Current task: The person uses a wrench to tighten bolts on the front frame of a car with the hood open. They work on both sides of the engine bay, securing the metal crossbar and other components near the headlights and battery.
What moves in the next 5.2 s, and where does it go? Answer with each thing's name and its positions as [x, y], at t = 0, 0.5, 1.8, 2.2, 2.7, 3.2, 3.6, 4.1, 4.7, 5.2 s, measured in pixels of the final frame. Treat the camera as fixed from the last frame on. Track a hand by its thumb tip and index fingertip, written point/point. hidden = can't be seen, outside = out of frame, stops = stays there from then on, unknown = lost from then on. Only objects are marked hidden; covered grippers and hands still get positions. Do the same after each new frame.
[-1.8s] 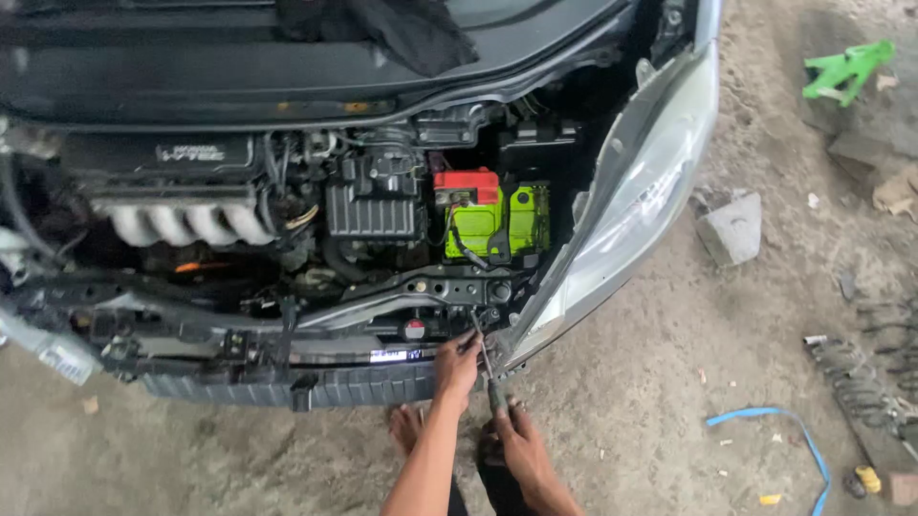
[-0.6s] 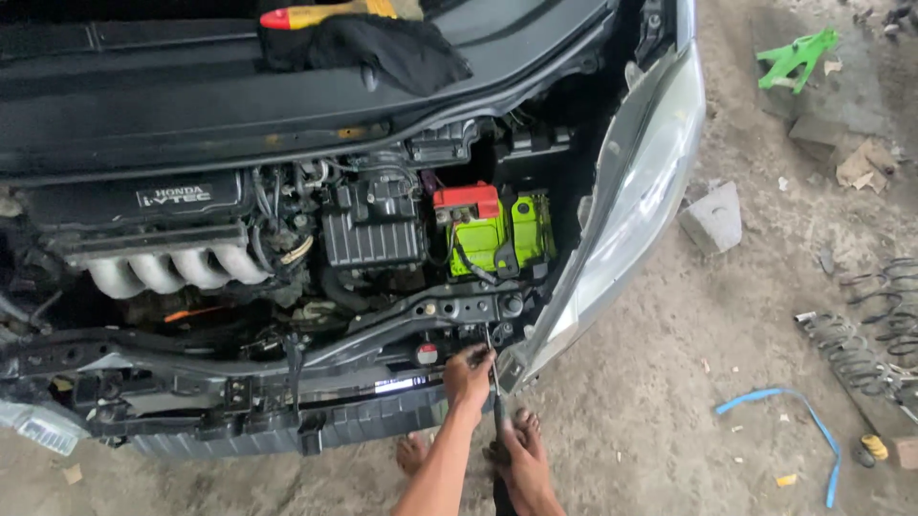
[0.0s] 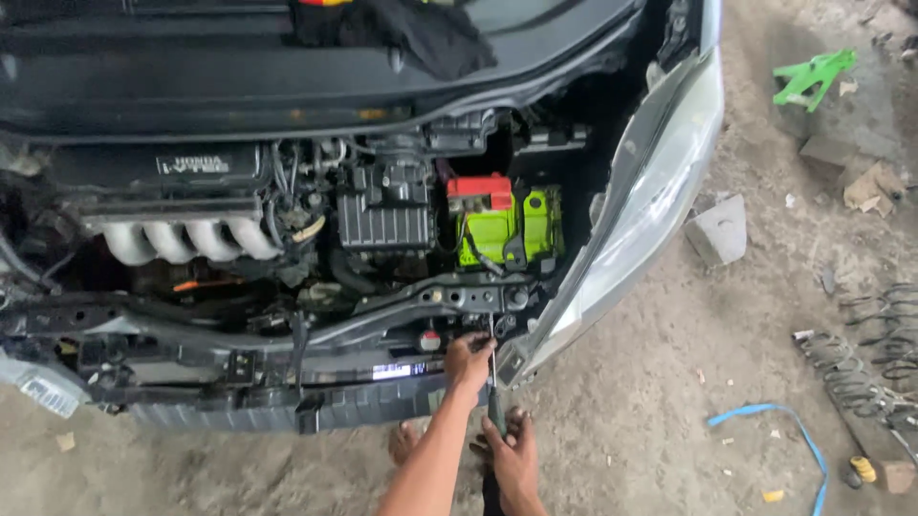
small black plastic piece: [479, 344] [479, 344] [482, 346] [478, 346] [478, 346] [473, 347] [466, 347] stops
left hand: [495, 341]/[491, 337] [494, 343]/[489, 337] [497, 342]/[492, 340] [493, 341]/[490, 340] [495, 342]/[494, 340] [493, 344]/[486, 341] [484, 344]/[473, 340] [482, 341]/[474, 341] stops
right hand: [486, 419]/[500, 415] [491, 414]/[500, 422] [504, 409]/[496, 413] [502, 407]/[495, 398] [496, 411]/[501, 419] [506, 410]/[503, 403] [495, 408]/[488, 405] [483, 414]/[491, 416] [494, 411]/[481, 416] [488, 414]/[478, 414]

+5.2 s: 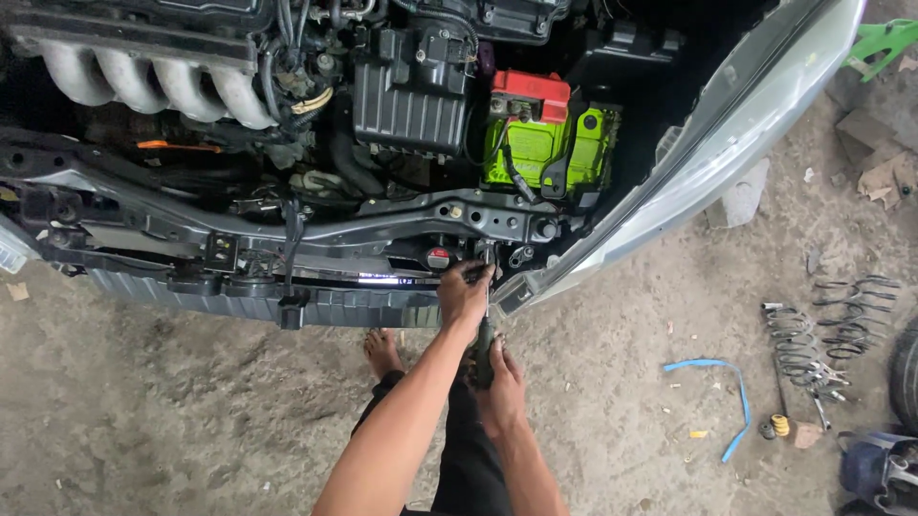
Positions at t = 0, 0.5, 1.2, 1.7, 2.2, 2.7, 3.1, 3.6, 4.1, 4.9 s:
green-handled hand tool with metal shaft: [486, 320] [484, 320] [486, 319] [485, 319] [486, 320] [471, 353] [410, 381] [224, 318] [171, 281] [74, 218]
small black plastic piece: [473, 272] [474, 270] [475, 271] [475, 272] [473, 268] [436, 292] [347, 344] [238, 300] [225, 274] hidden
left hand: [493, 267]/[484, 265] [494, 265]/[484, 263] [490, 263]/[483, 261] [491, 264]/[485, 263] [492, 264]/[483, 260] [456, 288]/[435, 272] [361, 342]/[359, 324] [254, 296]/[242, 280] [239, 282]/[235, 249] [211, 252]/[212, 259]
right hand: [493, 343]/[482, 341] [496, 342]/[478, 340] [481, 351]/[478, 351] [498, 341]/[476, 346] [493, 338]/[481, 346] [487, 375]/[471, 396] [401, 407]/[421, 377] [211, 341]/[213, 296] [166, 307]/[176, 270] [55, 224]/[96, 222]

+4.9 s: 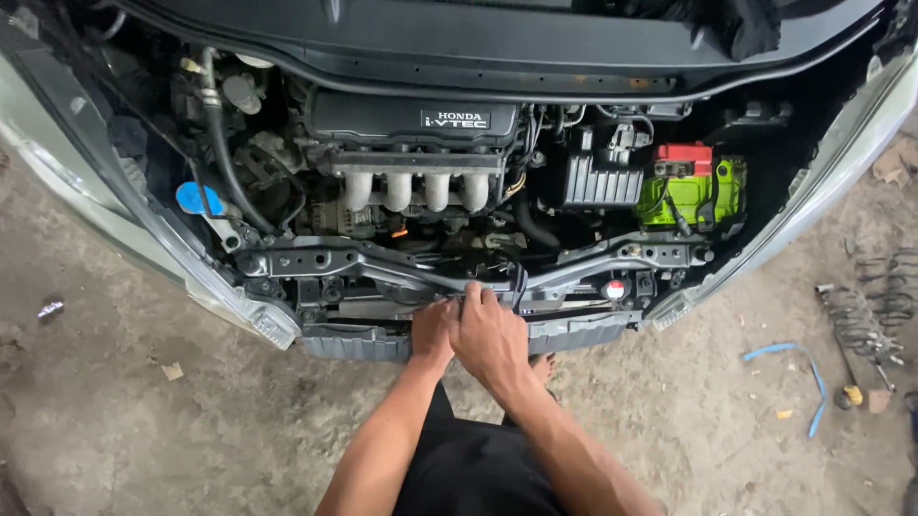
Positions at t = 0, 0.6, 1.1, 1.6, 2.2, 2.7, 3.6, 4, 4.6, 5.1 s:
green-handled hand tool with metal shaft: [459, 301] [473, 307] [487, 308] [477, 308] [473, 305] [474, 306] [474, 302] [481, 303] stops
left hand: [465, 311]/[460, 316] [468, 306]/[467, 307] [468, 318]/[465, 298] [477, 313]/[468, 304] [471, 318]/[462, 308] stops
right hand: [452, 307]/[470, 301] [466, 315]/[488, 315] [490, 319]/[505, 311] [468, 317]/[486, 296] [467, 311]/[481, 293] [463, 317]/[476, 296] [471, 308]/[480, 289] [471, 310]/[492, 310] [485, 309]/[494, 288] [491, 305]/[496, 289]

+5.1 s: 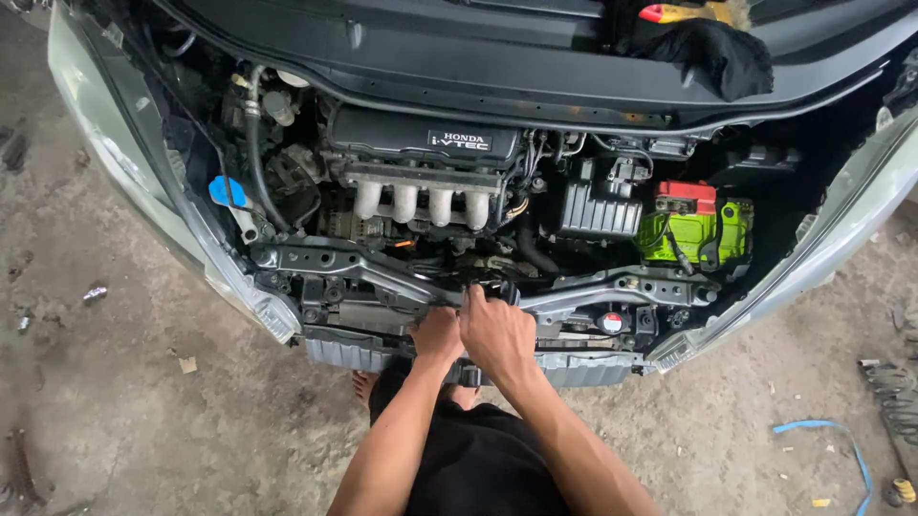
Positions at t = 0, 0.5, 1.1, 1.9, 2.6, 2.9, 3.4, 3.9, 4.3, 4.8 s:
green-handled hand tool with metal shaft: [463, 304] [469, 305] [465, 308] [461, 309] [472, 314] [472, 317] [333, 302] [259, 270] [254, 266] [243, 231]
small black plastic piece: hidden hidden hidden hidden hidden hidden [307, 304] [285, 281] [277, 281] hidden
left hand: [461, 322]/[448, 320] [462, 320]/[450, 319] [463, 315]/[452, 320] [464, 316]/[449, 320] [460, 320]/[455, 325] [456, 322]/[454, 325] [316, 308]/[321, 280] [289, 279]/[294, 255] [281, 275]/[289, 253] [291, 260]/[297, 261]
right hand: [467, 309]/[476, 296] [459, 313]/[482, 292] [461, 308]/[482, 301] [452, 314]/[478, 303] [461, 322]/[488, 317] [458, 320]/[486, 337] [319, 305]/[347, 303] [241, 277]/[278, 275] [232, 272]/[271, 270] [236, 238]/[267, 221]

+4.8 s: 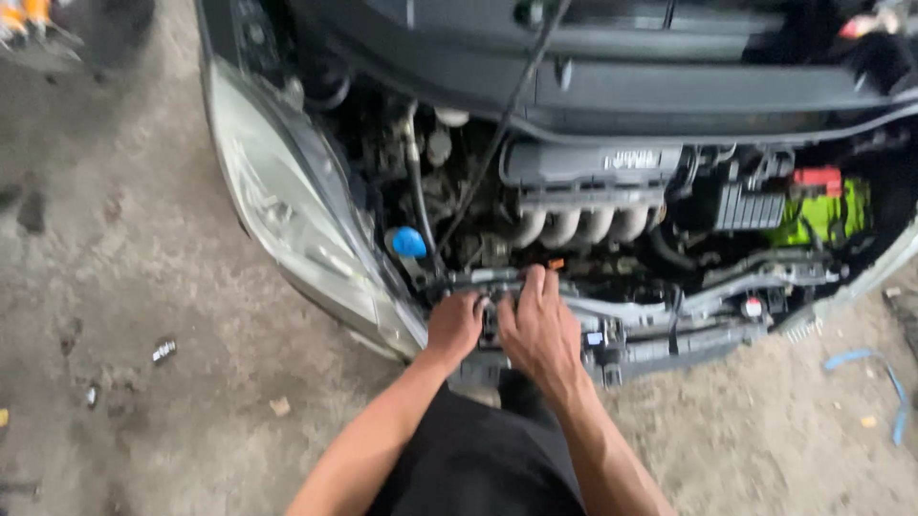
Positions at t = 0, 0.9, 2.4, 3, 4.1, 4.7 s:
green-handled hand tool with metal shaft: [505, 291] [493, 271] [501, 296] [508, 294] [491, 260] [494, 261]
left hand: [487, 301]/[481, 298] [480, 292]/[476, 293] [474, 299]/[474, 292] [491, 304]/[482, 270] [478, 269]/[475, 265] [476, 272]/[476, 269]
right hand: [503, 300]/[525, 277] [490, 266]/[513, 260] [500, 293]/[528, 294] [510, 311]/[517, 291] [485, 252]/[506, 246] [481, 253]/[516, 256]

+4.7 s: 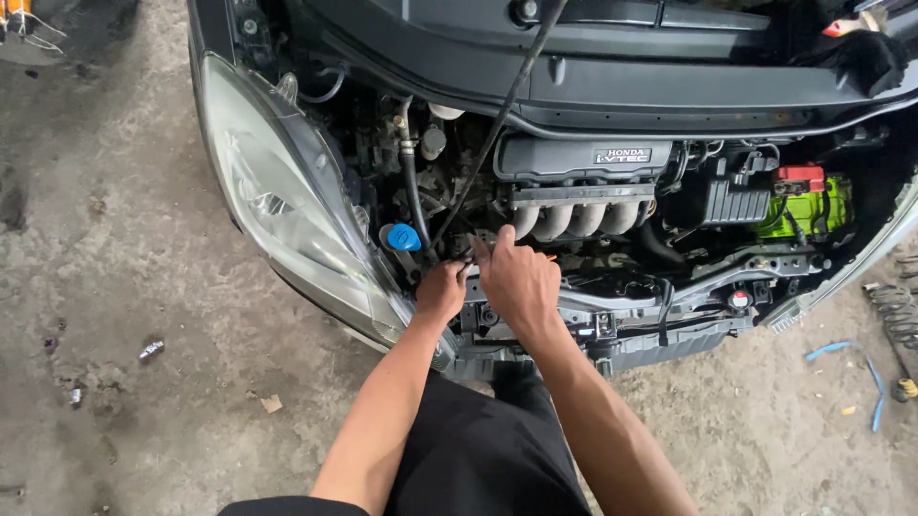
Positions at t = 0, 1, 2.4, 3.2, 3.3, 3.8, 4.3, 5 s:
green-handled hand tool with metal shaft: [485, 254] [487, 278] [467, 255] [458, 253] stops
left hand: [467, 266]/[467, 264] [471, 296]/[453, 270] [455, 275]/[446, 270] [453, 282]/[447, 275] stops
right hand: [472, 245]/[507, 249] [510, 279]/[507, 273] [449, 251]/[481, 254] [447, 251]/[472, 242] [450, 258]/[471, 245] [451, 248]/[471, 239] [448, 264]/[462, 242] [455, 261]/[472, 232]

